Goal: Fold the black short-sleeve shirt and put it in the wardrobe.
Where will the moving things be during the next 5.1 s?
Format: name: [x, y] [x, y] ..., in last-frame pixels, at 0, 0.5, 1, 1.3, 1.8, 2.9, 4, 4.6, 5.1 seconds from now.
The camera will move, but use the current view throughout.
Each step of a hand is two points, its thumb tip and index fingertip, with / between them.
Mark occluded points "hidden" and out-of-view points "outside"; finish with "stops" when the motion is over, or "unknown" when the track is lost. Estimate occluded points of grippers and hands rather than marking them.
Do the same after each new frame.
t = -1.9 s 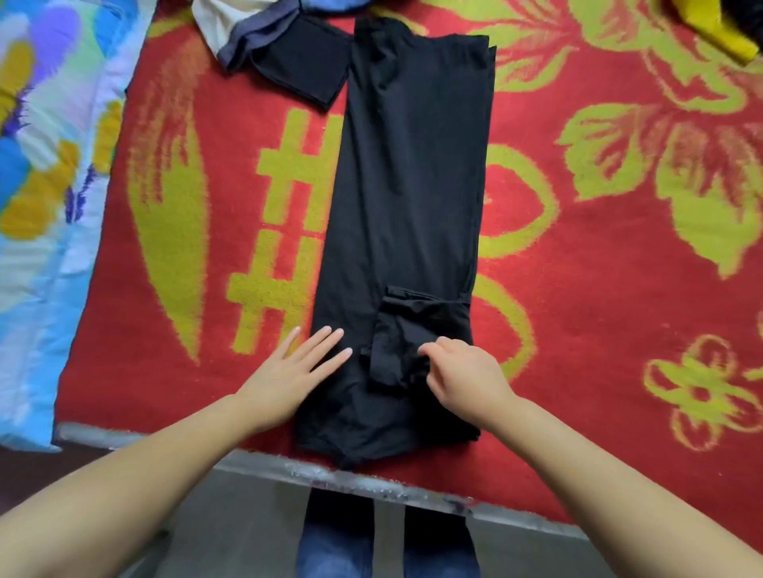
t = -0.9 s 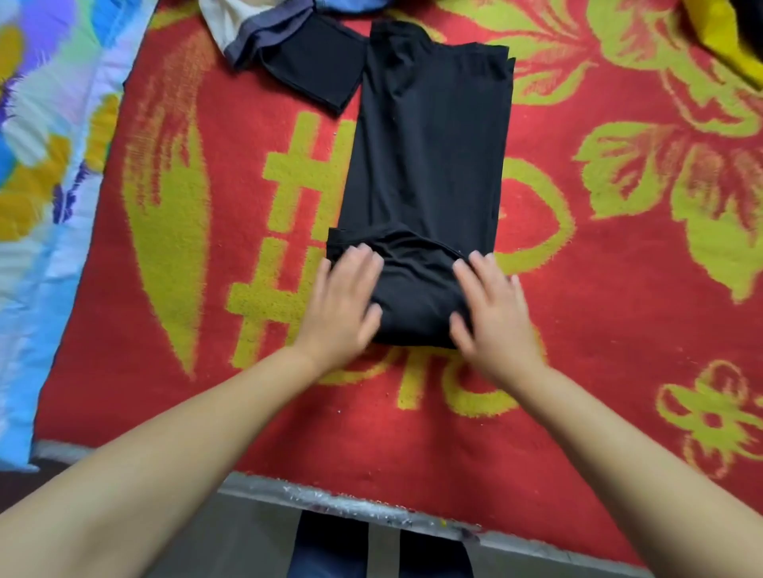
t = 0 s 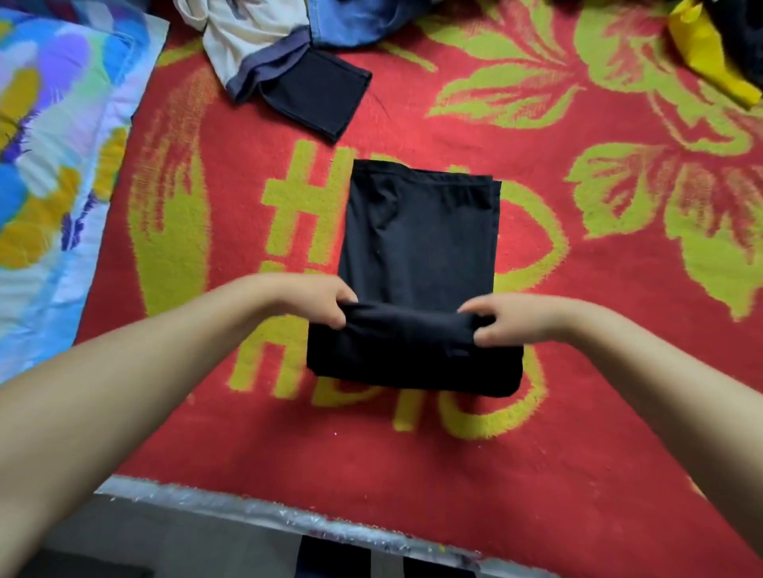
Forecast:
black short-sleeve shirt: [417, 280] [418, 267] [416, 307] [416, 289] [413, 289] [339, 267] outside outside outside
left hand: [331, 322]/[343, 329] [370, 390]/[387, 321] [336, 352]/[373, 370] [345, 219]/[339, 197] [337, 280]/[316, 249] [253, 327]/[292, 230] unknown
right hand: [477, 338]/[457, 330] [437, 392]/[418, 327] [495, 352]/[439, 357] [488, 235]/[480, 211] [496, 289]/[504, 258] [424, 292]/[347, 226] unknown

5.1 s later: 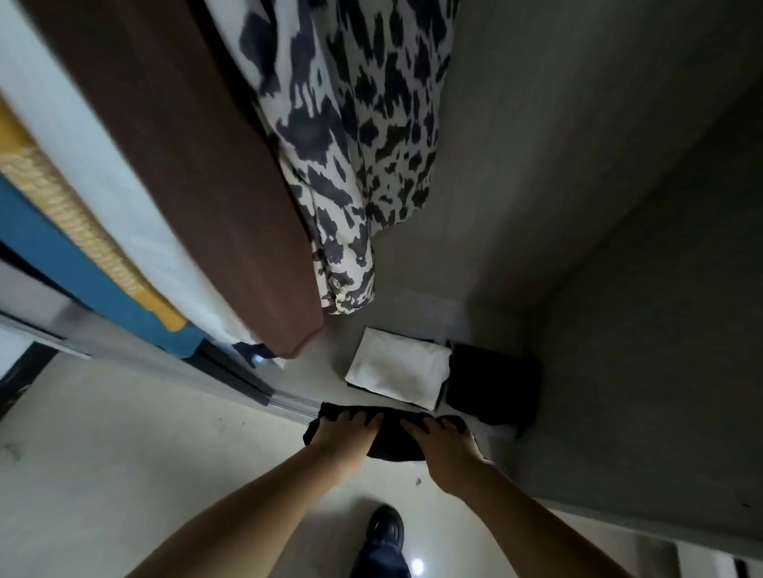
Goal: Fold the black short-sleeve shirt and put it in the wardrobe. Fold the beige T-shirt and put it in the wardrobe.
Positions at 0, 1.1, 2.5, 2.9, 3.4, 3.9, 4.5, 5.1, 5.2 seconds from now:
black short-sleeve shirt: [391, 433] [405, 364] [417, 357] [417, 357] hidden hidden hidden hidden hidden
left hand: [352, 445]/[377, 406] [381, 386]/[399, 359] [604, 522]/[581, 521] outside unknown
right hand: [439, 458]/[406, 412] [402, 393]/[408, 367] outside outside unknown

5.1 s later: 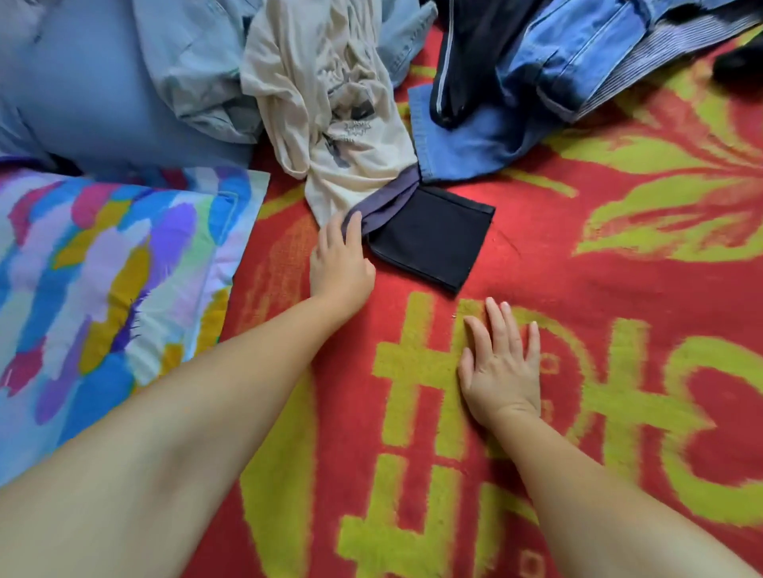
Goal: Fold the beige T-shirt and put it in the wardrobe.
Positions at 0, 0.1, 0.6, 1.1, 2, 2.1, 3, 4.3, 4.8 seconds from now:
beige T-shirt with dark trim: [334, 113] [336, 119] [299, 125] hidden hidden hidden hidden hidden hidden
left hand: [360, 260]/[351, 213] [359, 253]/[346, 207] [319, 320]/[322, 332] unknown

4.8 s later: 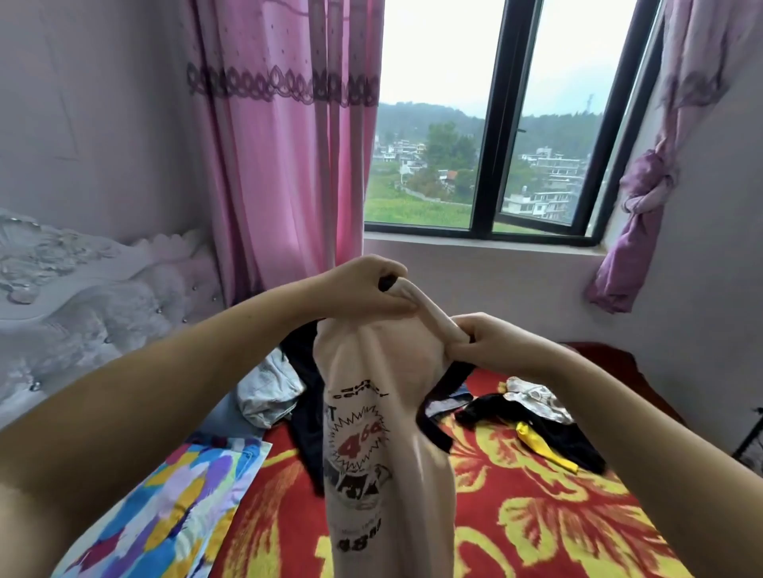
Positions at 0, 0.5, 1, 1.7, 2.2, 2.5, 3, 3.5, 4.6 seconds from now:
beige T-shirt with dark trim: [384, 429] [403, 446] [429, 406] outside outside outside outside outside outside
left hand: [415, 307]/[392, 304] [403, 373]/[392, 352] [412, 364]/[409, 366] outside outside outside outside outside [383, 566]/[379, 533]
right hand: [453, 353]/[454, 358] [475, 353]/[457, 358] [510, 363]/[489, 367] outside outside outside outside outside [462, 566]/[454, 543]

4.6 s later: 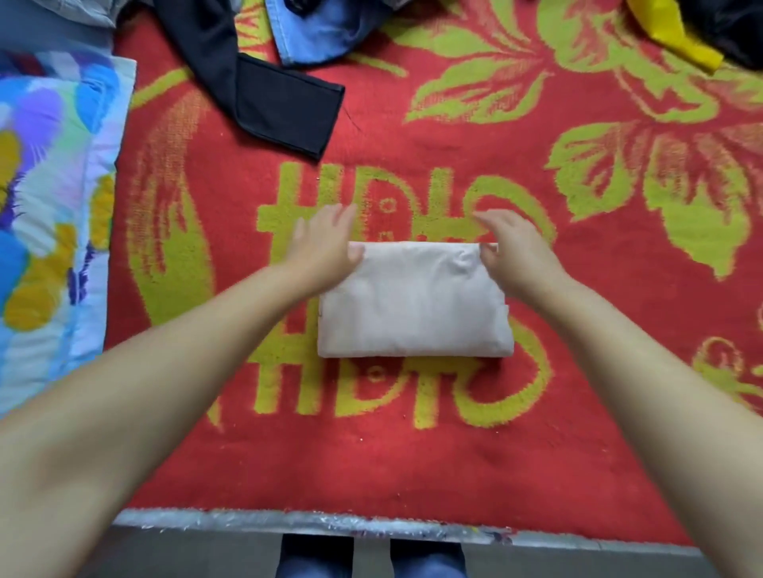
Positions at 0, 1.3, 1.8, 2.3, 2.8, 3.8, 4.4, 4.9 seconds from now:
beige T-shirt with dark trim: [414, 299] [403, 87] hidden hidden hidden outside outside outside
left hand: [358, 247]/[349, 203] [294, 142]/[331, 48] [201, 126]/outside outside unknown
right hand: [484, 242]/[475, 210] [521, 134]/[445, 68] outside unknown

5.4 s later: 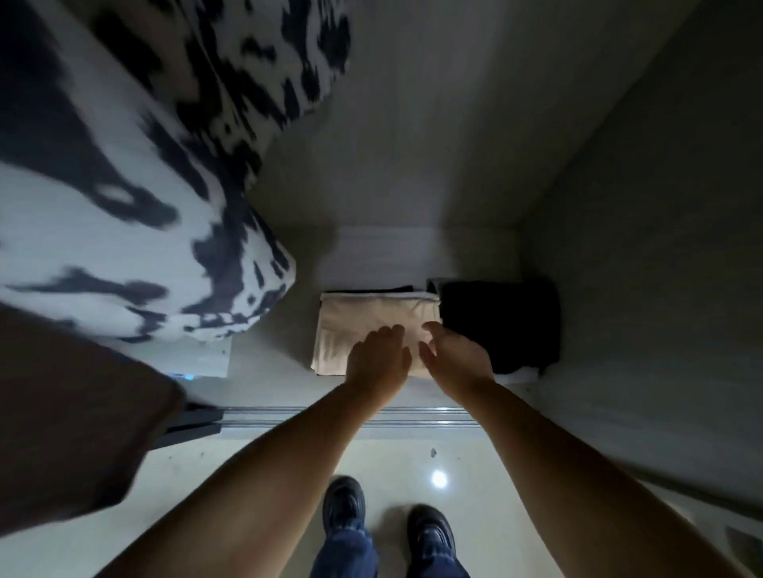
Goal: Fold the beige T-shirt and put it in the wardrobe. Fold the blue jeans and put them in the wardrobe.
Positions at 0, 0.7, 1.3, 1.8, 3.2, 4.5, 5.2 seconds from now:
left hand: [406, 343]/[401, 333] outside unknown
right hand: [418, 340]/[421, 320] outside unknown

